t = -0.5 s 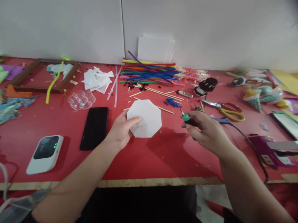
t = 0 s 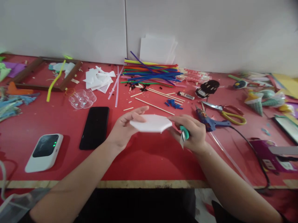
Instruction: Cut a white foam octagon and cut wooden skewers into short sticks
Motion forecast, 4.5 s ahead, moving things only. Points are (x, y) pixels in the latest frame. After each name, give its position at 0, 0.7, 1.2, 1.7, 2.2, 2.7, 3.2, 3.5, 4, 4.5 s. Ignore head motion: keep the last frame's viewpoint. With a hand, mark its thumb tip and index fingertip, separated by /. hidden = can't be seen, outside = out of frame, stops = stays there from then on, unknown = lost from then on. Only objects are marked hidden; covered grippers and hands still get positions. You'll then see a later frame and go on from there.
white foam octagon: (151, 123) (156, 123) (142, 114) (145, 117) (146, 119) (148, 122) (150, 126) (151, 127) (150, 127) (153, 129)
green and black utility knife: (184, 133) (188, 139) (179, 128) (176, 130) (175, 131) (177, 132) stops
left hand: (147, 124)/(141, 122) (146, 116)/(146, 111) (147, 115)/(142, 106) (148, 118)/(141, 105) (149, 119)/(145, 106) (151, 122)/(147, 107) (153, 126)/(151, 118) (153, 129)/(151, 116) (152, 129)/(150, 112) (154, 130)/(153, 121)
right hand: (168, 126)/(168, 120) (174, 132)/(169, 129) (174, 137)/(171, 118) (173, 135)/(166, 128) (172, 137)/(166, 129) (174, 138)/(168, 131) (175, 138)/(169, 132) (179, 136)/(170, 132) stops

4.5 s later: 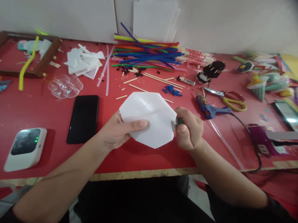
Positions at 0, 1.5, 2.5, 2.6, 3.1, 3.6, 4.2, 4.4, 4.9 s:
white foam octagon: (148, 120) (150, 122) (137, 103) (136, 103) (109, 89) (130, 104) (135, 122) (135, 126) (137, 128)
green and black utility knife: (180, 122) (181, 118) (179, 115) (179, 115) (139, 153) (180, 109) (173, 139) (169, 138) (165, 140)
left hand: (149, 121)/(149, 110) (154, 124)/(151, 112) (141, 106)/(135, 96) (138, 104)/(132, 95) (110, 93)/(105, 84) (133, 107)/(122, 92) (140, 140)/(143, 122) (140, 139)/(145, 123) (144, 138)/(148, 125)
right hand: (178, 125)/(169, 121) (179, 121)/(169, 118) (166, 119)/(173, 110) (165, 117)/(171, 110) (127, 154)/(126, 151) (173, 112)/(173, 104) (170, 137)/(162, 126) (165, 134)/(158, 122) (161, 136)/(151, 124)

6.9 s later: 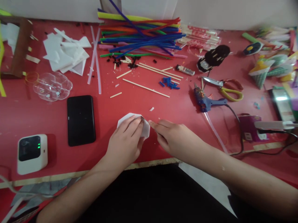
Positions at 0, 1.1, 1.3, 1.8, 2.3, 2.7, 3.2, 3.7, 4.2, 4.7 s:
green and black utility knife: (160, 136) (169, 147) (171, 149) (183, 139) (183, 139) (178, 136) (176, 131) (164, 138) (162, 141) (161, 141)
left hand: (142, 136)/(144, 121) (142, 137)/(145, 122) (143, 137)/(144, 122) (136, 140)/(146, 135) (139, 142)/(143, 124) (132, 133)/(136, 118) (143, 137)/(141, 120) (146, 136)/(144, 121) stops
right hand: (159, 133)/(148, 123) (167, 144)/(156, 133) (169, 145)/(158, 134) (179, 135)/(173, 124) (179, 136)/(171, 120) (177, 138)/(165, 115) (175, 133)/(172, 118) (161, 135)/(154, 121) (160, 136)/(151, 123) (160, 136)/(150, 122)

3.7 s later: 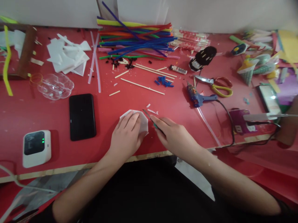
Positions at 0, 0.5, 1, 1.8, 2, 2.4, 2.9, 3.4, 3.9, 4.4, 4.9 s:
white foam octagon: (133, 125) (133, 124) (133, 124) (133, 125) (133, 124) (133, 124) (133, 125) (133, 124) (133, 125) (129, 121) (131, 120)
green and black utility knife: (161, 131) (158, 134) (158, 134) (158, 130) (159, 129) (159, 132) (158, 133) (162, 138) (166, 143) (175, 132) (164, 133)
left hand: (144, 130)/(141, 116) (145, 130)/(142, 115) (144, 130)/(143, 115) (144, 130)/(143, 115) (144, 130)/(143, 115) (144, 131)/(144, 115) (144, 130)/(142, 115) (144, 130)/(142, 115) (145, 131)/(141, 115) (135, 133)/(139, 119) (138, 129)/(134, 114)
right hand: (158, 128)/(151, 117) (156, 130)/(148, 118) (157, 130)/(147, 118) (157, 127)/(146, 119) (157, 126)/(146, 120) (157, 128)/(146, 119) (159, 130)/(147, 119) (164, 136)/(150, 123) (167, 140)/(154, 127) (171, 130)/(164, 117) (161, 132)/(154, 118)

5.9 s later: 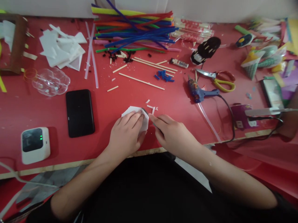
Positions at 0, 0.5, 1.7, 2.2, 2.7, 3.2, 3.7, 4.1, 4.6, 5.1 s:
green and black utility knife: (160, 131) (158, 131) (163, 139) (170, 141) (174, 129) (165, 129) (160, 128) (159, 128) (160, 129) (164, 137)
left hand: (144, 130)/(144, 115) (144, 129)/(145, 115) (144, 129)/(145, 115) (139, 131)/(145, 114) (144, 130)/(130, 108) (140, 130)/(141, 115) (144, 128)/(145, 113) stops
right hand: (158, 128)/(148, 116) (158, 128)/(147, 116) (165, 137)/(153, 122) (170, 140)/(159, 125) (172, 129)/(165, 115) (162, 127)/(155, 113) (158, 125)/(150, 113) (159, 125)/(149, 113) (160, 127)/(149, 115) (164, 135)/(153, 120)

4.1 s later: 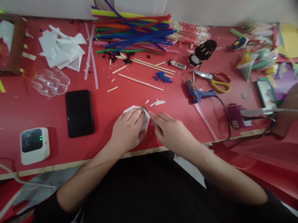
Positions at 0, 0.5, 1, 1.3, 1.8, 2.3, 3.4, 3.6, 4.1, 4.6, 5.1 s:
green and black utility knife: (158, 128) (159, 129) (163, 137) (166, 141) (183, 133) (173, 128) (158, 130) (158, 130) (157, 130) (160, 136) (165, 141)
left hand: (144, 128)/(145, 113) (143, 128)/(145, 113) (143, 128)/(145, 113) (144, 128)/(145, 113) (136, 130)/(144, 116) (140, 130)/(134, 107) (143, 127)/(141, 111) stops
right hand: (158, 125)/(149, 113) (159, 127)/(149, 115) (163, 134)/(152, 120) (165, 138)/(155, 123) (178, 130)/(169, 116) (169, 126)/(162, 114) (157, 127)/(150, 115) (157, 126)/(149, 114) (157, 127)/(148, 116) (161, 133)/(151, 119) (166, 139)/(155, 125)

